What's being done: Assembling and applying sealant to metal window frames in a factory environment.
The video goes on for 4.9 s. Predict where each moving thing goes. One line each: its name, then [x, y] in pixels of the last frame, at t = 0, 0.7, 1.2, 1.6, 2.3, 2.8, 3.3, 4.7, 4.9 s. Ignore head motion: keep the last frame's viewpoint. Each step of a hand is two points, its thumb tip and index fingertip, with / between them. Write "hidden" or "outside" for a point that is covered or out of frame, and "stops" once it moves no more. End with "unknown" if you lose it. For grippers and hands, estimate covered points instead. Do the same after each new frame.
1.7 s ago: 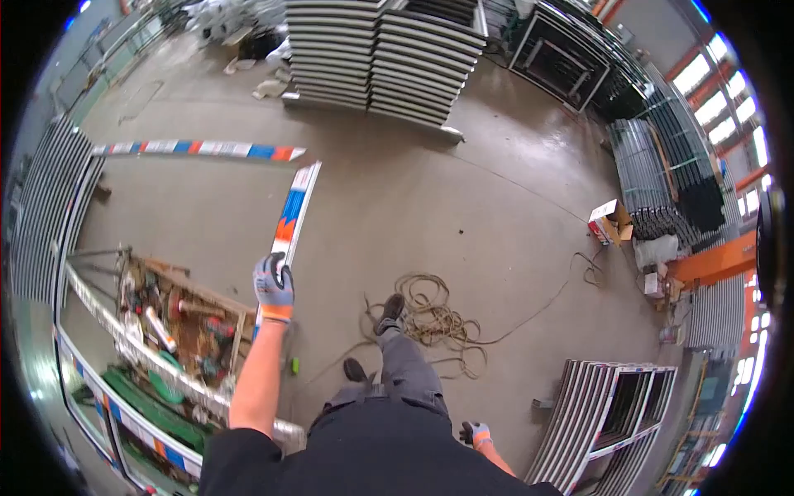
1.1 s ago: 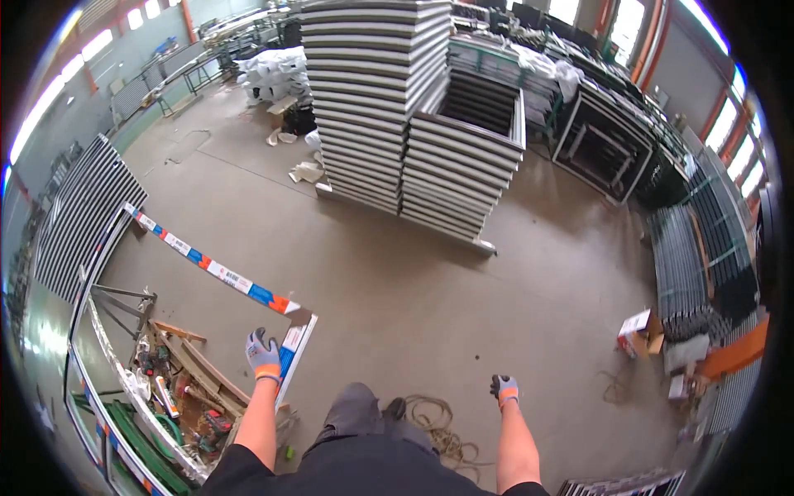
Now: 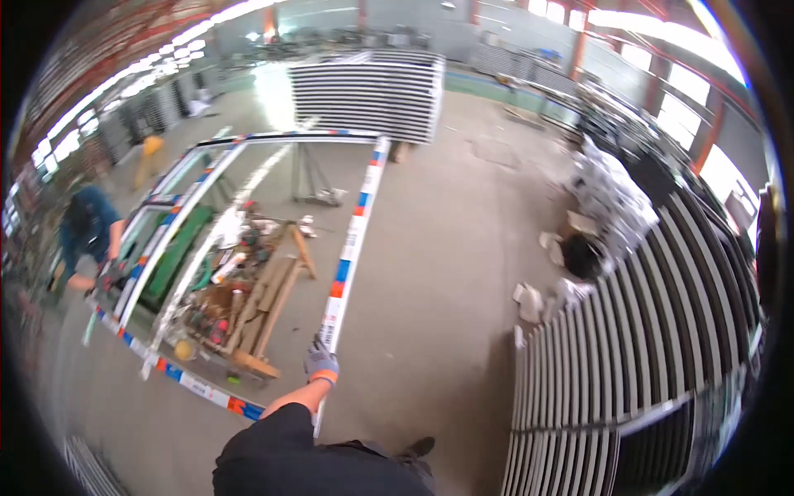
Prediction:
large metal window frame with printed tape: [236, 248] [228, 230] [221, 219] [240, 206] [239, 207] [226, 219] [237, 199] [250, 184] [252, 186]
left hand: [332, 355]/[314, 336] [339, 358]/[321, 344] [341, 341]/[325, 336] [334, 345]/[319, 348] [336, 348]/[321, 352] [343, 343]/[333, 347] [339, 351]/[329, 356] [366, 266]/[349, 265] [370, 247]/[353, 246]
right hand: [482, 485]/[486, 485] [501, 350]/[503, 355] [478, 351]/[481, 356] [478, 294]/[478, 298] [442, 256]/[443, 260] [438, 257]/[443, 261] [381, 205]/[377, 192] [386, 208]/[377, 196] [398, 215]/[390, 206]

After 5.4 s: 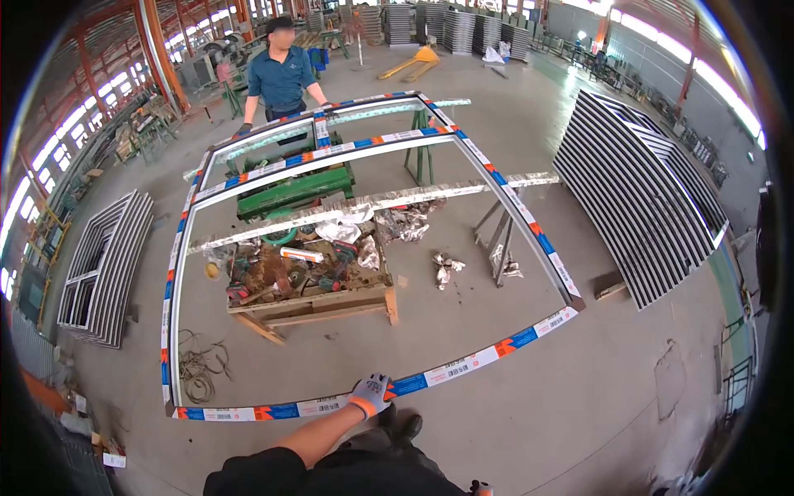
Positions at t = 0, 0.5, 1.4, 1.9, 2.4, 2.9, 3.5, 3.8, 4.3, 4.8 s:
large metal window frame with printed tape: [341, 213] [391, 212] [494, 137] [589, 137] [637, 130] [661, 153] [674, 161] [675, 165] [685, 171] [686, 173]
left hand: [389, 403]/[384, 379] [391, 392]/[388, 374] [544, 277]/[542, 247] [642, 242]/[641, 226] [672, 217]/[672, 206] [692, 219]/[691, 208] [703, 210]/[701, 200] [709, 218]/[707, 208] [714, 219]/[710, 210] [717, 223]/[713, 216]
right hand: [473, 481]/[472, 483] [466, 490]/[466, 491] [626, 395]/[623, 399] [589, 441]/[585, 444] [659, 412]/[656, 418] [684, 377]/[683, 382] [720, 336]/[718, 340] [730, 267]/[730, 267] [726, 221]/[727, 214] [722, 220]/[721, 214]

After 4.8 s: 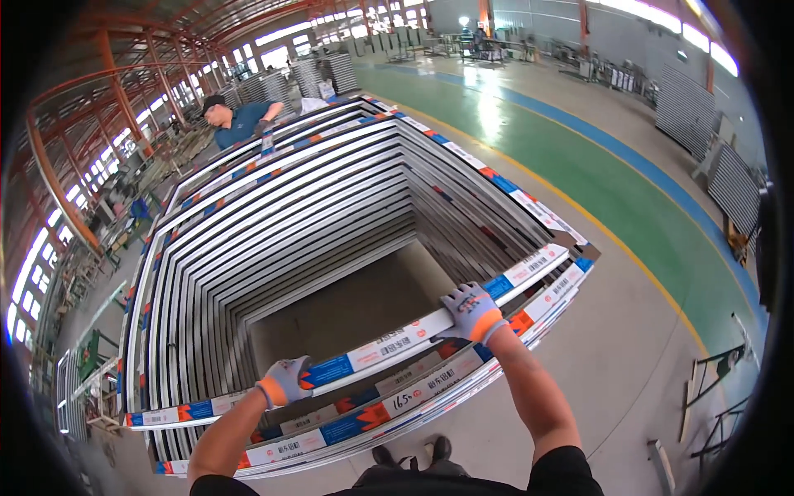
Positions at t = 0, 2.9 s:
large metal window frame with printed tape: [310, 223] [138, 326]
left hand: [314, 392]/[309, 363] outside
right hand: [440, 336]/[448, 302] [199, 490]/[205, 487]

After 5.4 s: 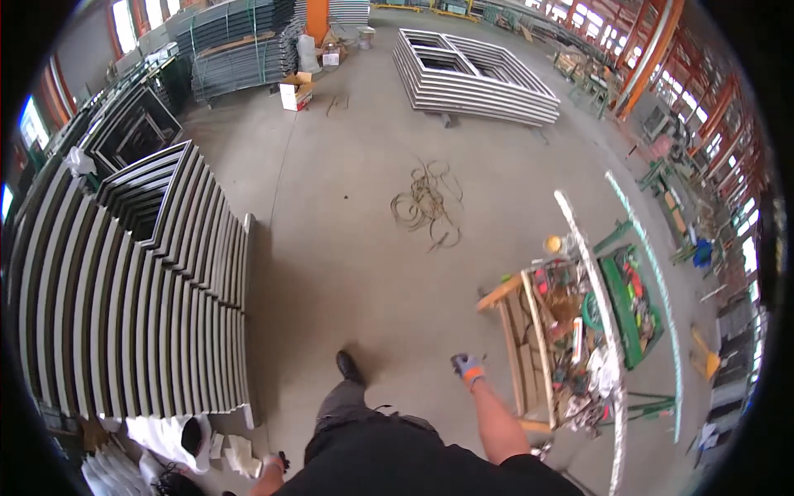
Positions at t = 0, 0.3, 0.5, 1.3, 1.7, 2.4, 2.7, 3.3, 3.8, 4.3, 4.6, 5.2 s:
left hand: [286, 449]/[289, 451] [301, 265]/[303, 270] [318, 192]/[319, 196] [303, 167]/[304, 171] [356, 74]/[356, 77] [334, 78]/[336, 83] [365, 58]/[365, 59] [375, 54]/[375, 57] [384, 54]/[383, 54] [416, 48]/[413, 50] [400, 53]/[399, 55] [414, 52]/[417, 53]
right hand: [453, 357]/[454, 360] [427, 373]/[428, 379] [425, 353]/[424, 360] [423, 170]/[424, 176] [412, 163]/[412, 170] [426, 101]/[430, 104] [408, 93]/[408, 98] [439, 79]/[436, 84] [421, 73]/[418, 76] [416, 73]/[413, 76] [425, 70]/[423, 72] [402, 55]/[400, 55]

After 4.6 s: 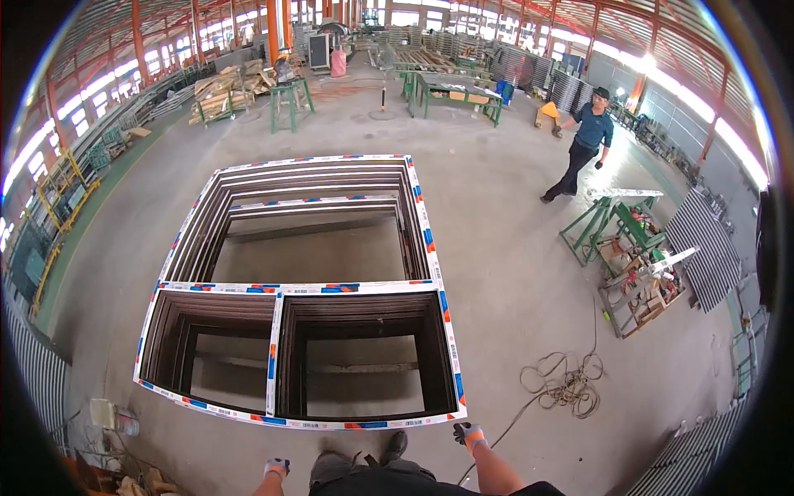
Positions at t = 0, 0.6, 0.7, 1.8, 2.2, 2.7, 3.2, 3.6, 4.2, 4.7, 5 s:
large metal window frame with printed tape: [304, 275] [286, 272] [284, 275] [277, 277] [280, 274] [358, 278] [443, 242] [499, 237] [610, 237] [644, 230] [661, 236]
left hand: [288, 459]/[288, 459] [261, 417]/[255, 407] [261, 419]/[257, 405] [267, 426]/[269, 416] [262, 427]/[265, 419] [264, 425]/[268, 403] [326, 380]/[330, 368] [425, 370]/[423, 365] [596, 348]/[591, 342] [648, 311]/[644, 307] [665, 308]/[661, 306]
right hand: [455, 425]/[456, 428] [426, 482]/[421, 486] [429, 480]/[426, 485] outside outside outside outside outside outside [655, 459]/[654, 458] [654, 427]/[652, 429]

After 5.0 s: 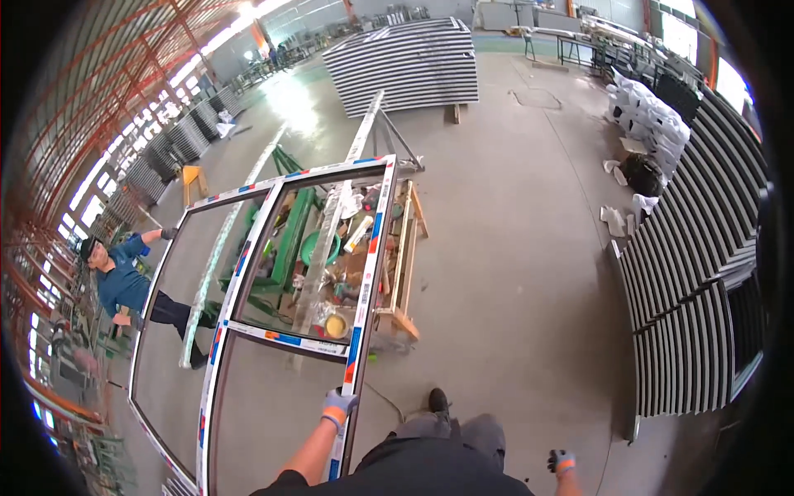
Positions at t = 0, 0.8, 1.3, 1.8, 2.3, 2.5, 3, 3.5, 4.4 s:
large metal window frame with printed tape: [236, 316] [288, 182] [317, 135] [320, 121] [313, 128] [307, 133] [302, 158] [351, 100] [351, 100]
left hand: [356, 395]/[351, 392] [366, 244]/[355, 248] [398, 179]/[386, 186] [399, 182]/[391, 188] [407, 180]/[389, 181] [412, 179]/[395, 178] [413, 183]/[397, 179] [404, 186]/[390, 187] [583, 189]/[583, 184]
right hand: [553, 451]/[552, 454] [591, 243]/[591, 245] [529, 230]/[529, 234] [492, 153]/[494, 156] [436, 147]/[436, 149] [454, 162]/[456, 163] [500, 161]/[501, 163] [590, 208]/[596, 216] unknown

